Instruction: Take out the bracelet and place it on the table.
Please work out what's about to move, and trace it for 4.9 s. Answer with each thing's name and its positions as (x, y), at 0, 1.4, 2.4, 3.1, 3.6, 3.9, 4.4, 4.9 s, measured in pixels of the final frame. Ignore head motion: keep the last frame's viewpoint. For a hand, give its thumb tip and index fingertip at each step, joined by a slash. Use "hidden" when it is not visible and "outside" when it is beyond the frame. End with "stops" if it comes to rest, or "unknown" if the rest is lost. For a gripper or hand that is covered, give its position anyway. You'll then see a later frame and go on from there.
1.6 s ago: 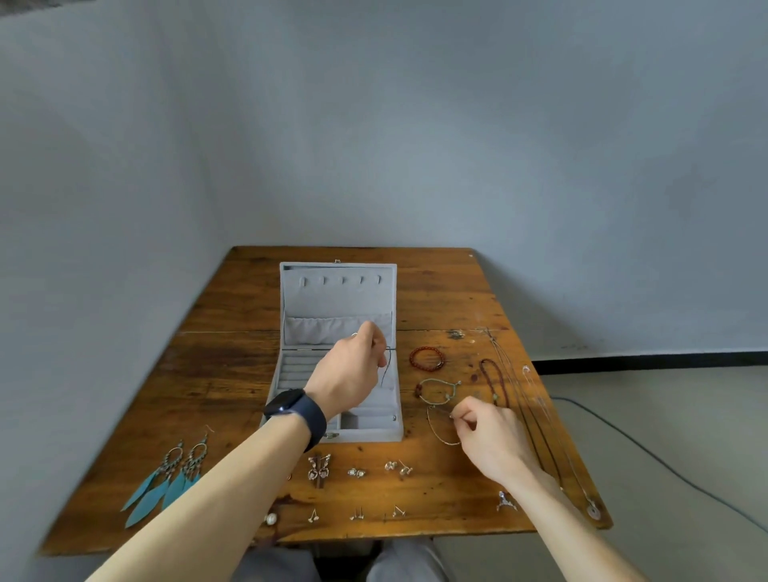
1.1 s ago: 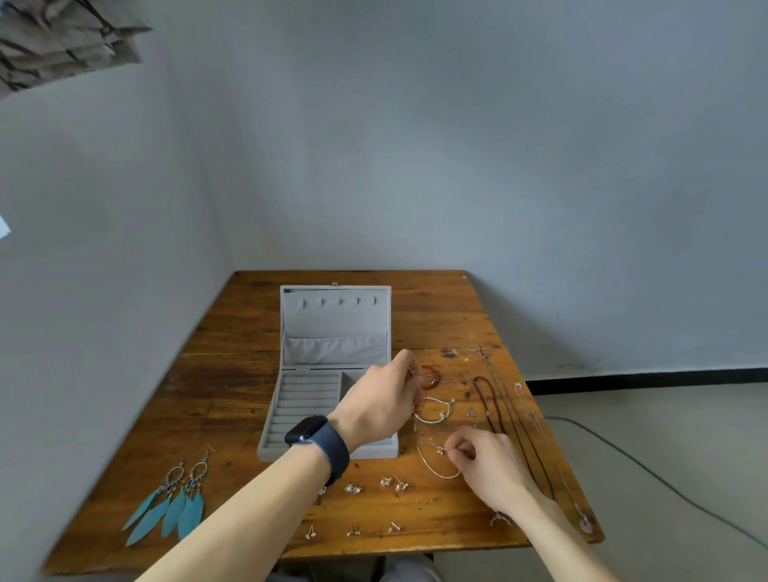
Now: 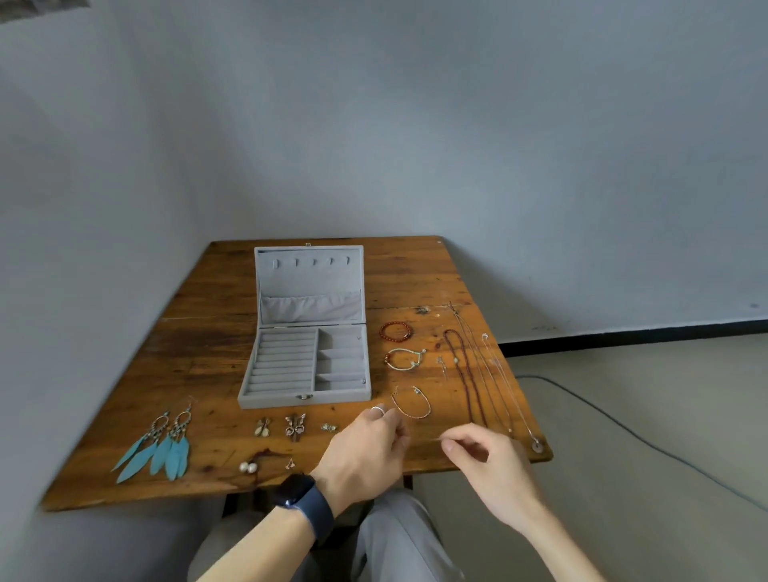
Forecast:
silver bangle with charms: (404, 359) (404, 359) (396, 346) (347, 326) (338, 344) stops
red bead bracelet: (397, 331) (397, 331) (397, 331) (397, 331) (394, 336) (391, 347) (331, 327) (343, 343)
left hand: (408, 430)/(407, 432) (395, 403)/(391, 399) (382, 335)/(385, 334) (337, 315)/(338, 313) (307, 346)/(314, 327) (286, 364)/(285, 343) stops
right hand: (445, 446)/(438, 443) (440, 418)/(435, 413) (412, 334)/(400, 327) (409, 353)/(405, 349) (411, 343)/(406, 342) (404, 332)/(402, 327) (342, 311)/(341, 308) (352, 328)/(351, 322)

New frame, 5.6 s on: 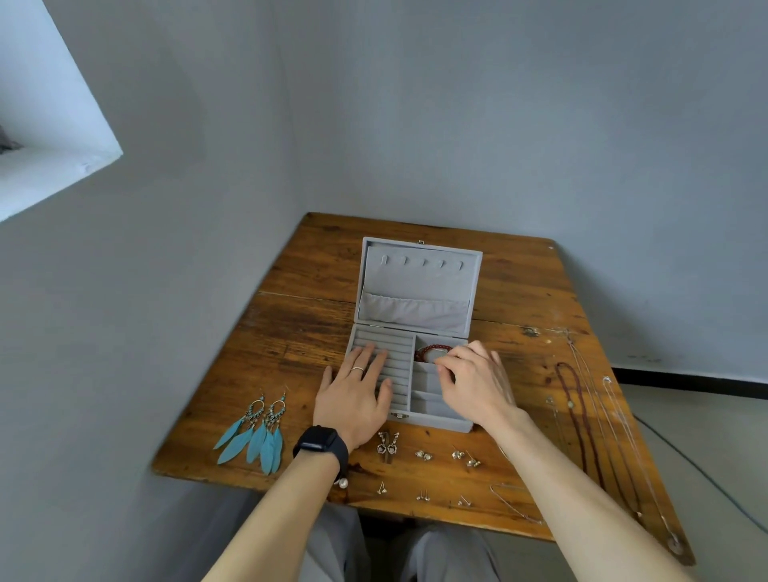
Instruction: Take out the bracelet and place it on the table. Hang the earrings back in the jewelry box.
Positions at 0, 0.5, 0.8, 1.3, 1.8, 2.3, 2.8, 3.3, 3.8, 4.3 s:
silver beaded bracelet: (509, 448) (509, 448) (507, 444) (496, 397) (428, 379) (440, 383) stops
left hand: (386, 377)/(383, 348) (385, 376)/(381, 345) (387, 374)/(383, 345) (386, 377)/(382, 345) (382, 374)/(381, 343) (383, 376)/(380, 344) (382, 378)/(379, 346) (319, 367)/(322, 343) (245, 382)/(246, 378) (250, 383)/(251, 385)
right hand: (442, 365)/(437, 360) (527, 411)/(527, 402) (536, 442)/(532, 439) (507, 380)/(497, 370) (446, 363)/(438, 360) (456, 395)/(450, 388) (452, 406)/(448, 395) (418, 402)/(414, 385) (284, 387)/(286, 372) (272, 384)/(272, 387)

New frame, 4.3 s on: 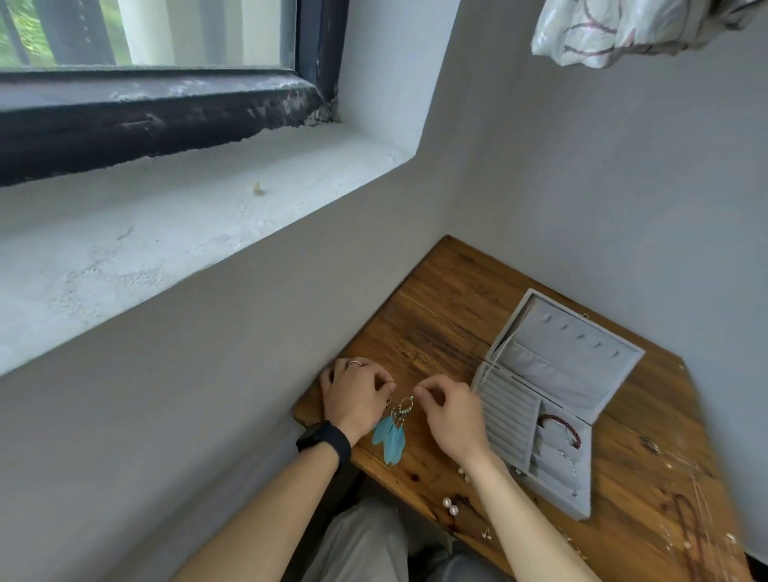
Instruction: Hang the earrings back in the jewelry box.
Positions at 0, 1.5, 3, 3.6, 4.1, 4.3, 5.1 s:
turquoise feather earring: (395, 434) (626, 511) (569, 347) (552, 341) (546, 347) (543, 355) (582, 350)
turquoise feather earring: (382, 426) (585, 468) (501, 341) (494, 342) (493, 350) stops
left hand: (393, 376)/(391, 378) (619, 434)/(618, 438) (537, 321)/(498, 286) (524, 325)/(515, 314) stops
right hand: (415, 387)/(411, 389) (620, 457)/(618, 436) (571, 324)/(564, 326) (556, 318)/(549, 320) (551, 324)/(542, 328) (543, 325)/(534, 330) (582, 361)/(579, 352)

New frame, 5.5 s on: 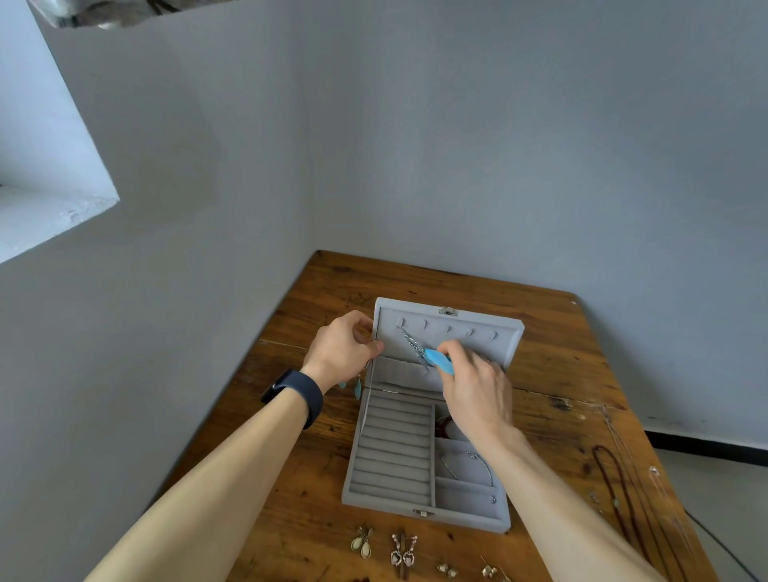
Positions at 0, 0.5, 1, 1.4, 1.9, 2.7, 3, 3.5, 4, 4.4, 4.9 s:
turquoise feather earring: (428, 353) (417, 362) (397, 348) stops
turquoise feather earring: (354, 388) (353, 383) (360, 387) (352, 384) (416, 410) (432, 441) (436, 414) (452, 435) (447, 399) (417, 356) (397, 337)
left hand: (381, 338)/(373, 323) (382, 339)/(374, 324) (382, 339)/(373, 320) (373, 332)/(378, 336) (410, 362)/(406, 368) (433, 369)/(433, 372) (427, 360)/(429, 364) (437, 363)/(438, 365) (430, 373)/(426, 351) (398, 329)/(368, 289) (387, 327)/(379, 300)
right hand: (441, 373)/(446, 357) (432, 369)/(432, 362) (394, 379)/(397, 354) (402, 374)/(402, 353) (410, 392)/(406, 376) (436, 402)/(435, 382) (435, 391)/(434, 371) (452, 399)/(453, 374) (455, 380)/(448, 378) (419, 319)/(412, 322) (410, 324)/(402, 330)

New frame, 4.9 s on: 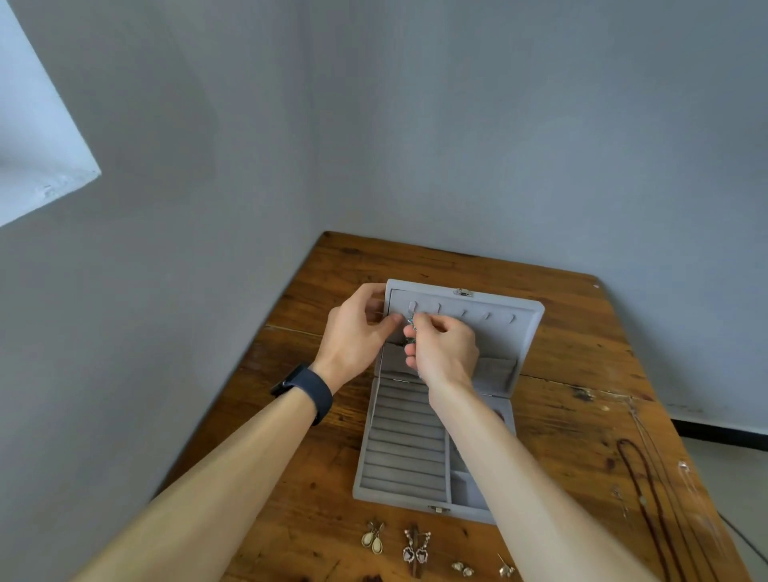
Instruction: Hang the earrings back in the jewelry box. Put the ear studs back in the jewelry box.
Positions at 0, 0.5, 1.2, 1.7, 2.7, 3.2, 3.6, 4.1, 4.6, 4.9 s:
turquoise feather earring: (409, 324) (448, 343) (421, 342) stops
cream teardrop earring: (377, 542) (377, 542) (377, 542) (377, 542) (377, 542) (377, 542) (369, 546) (447, 487) (433, 443) (438, 418)
cream teardrop earring: (367, 538) (367, 538) (367, 538) (367, 538) (367, 538) (361, 537) (356, 536) (369, 539) (350, 489) (345, 488)
left hand: (399, 313)/(390, 284) (401, 334)/(385, 299) (402, 343)/(386, 299) (395, 345)/(383, 301) (364, 470)/(358, 432) (364, 534)/(366, 500) (359, 525)/(365, 512) (366, 521)/(369, 516) (340, 481)/(349, 471) (337, 473)/(348, 458)
right hand: (423, 310)/(414, 316) (449, 342)/(448, 341) (433, 366)/(435, 349) (500, 405)/(517, 377) (465, 519)/(466, 488) (389, 544)/(390, 518) (391, 538)/(390, 520) (460, 484)/(449, 468) (444, 429)/(436, 423) (443, 401)/(436, 403)

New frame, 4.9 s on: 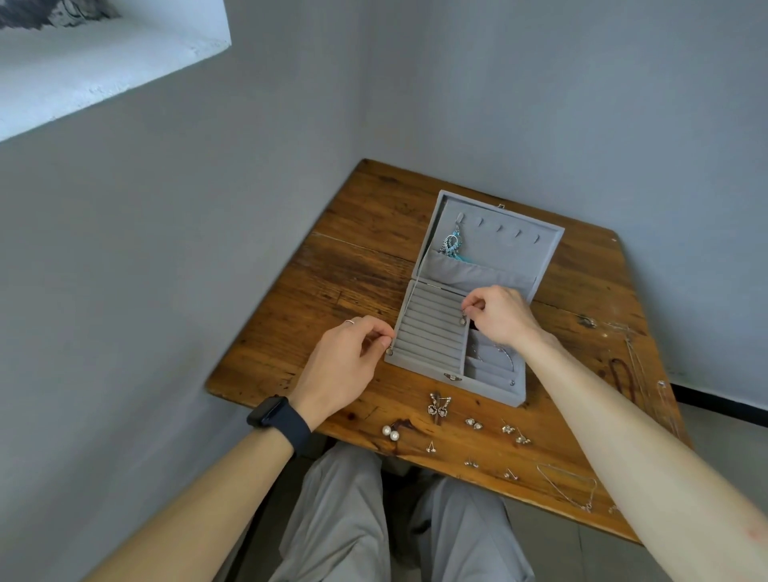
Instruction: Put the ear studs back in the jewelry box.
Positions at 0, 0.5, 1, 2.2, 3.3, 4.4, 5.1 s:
cream teardrop earring: (390, 350) (392, 351) (431, 337) (449, 314) (460, 314) (460, 314) hidden
butterfly wing earring: (444, 407) (444, 407) (444, 407) (444, 407) (444, 407) (448, 390) (440, 328)
butterfly wing earring: (433, 404) (433, 404) (433, 404) (433, 404) (433, 404) (416, 383) (370, 347)
left hand: (385, 338)/(394, 329) (389, 340)/(397, 330) (433, 324)/(437, 322) (456, 300)/(456, 301) (429, 368)/(433, 354) (417, 369)/(415, 371) (365, 335)/(368, 333)
right hand: (469, 306)/(462, 309) (465, 303)/(463, 297) (513, 335)/(527, 320) (510, 350)/(523, 333) (484, 392)/(481, 376) (456, 386)/(454, 381) (441, 315)/(440, 314)

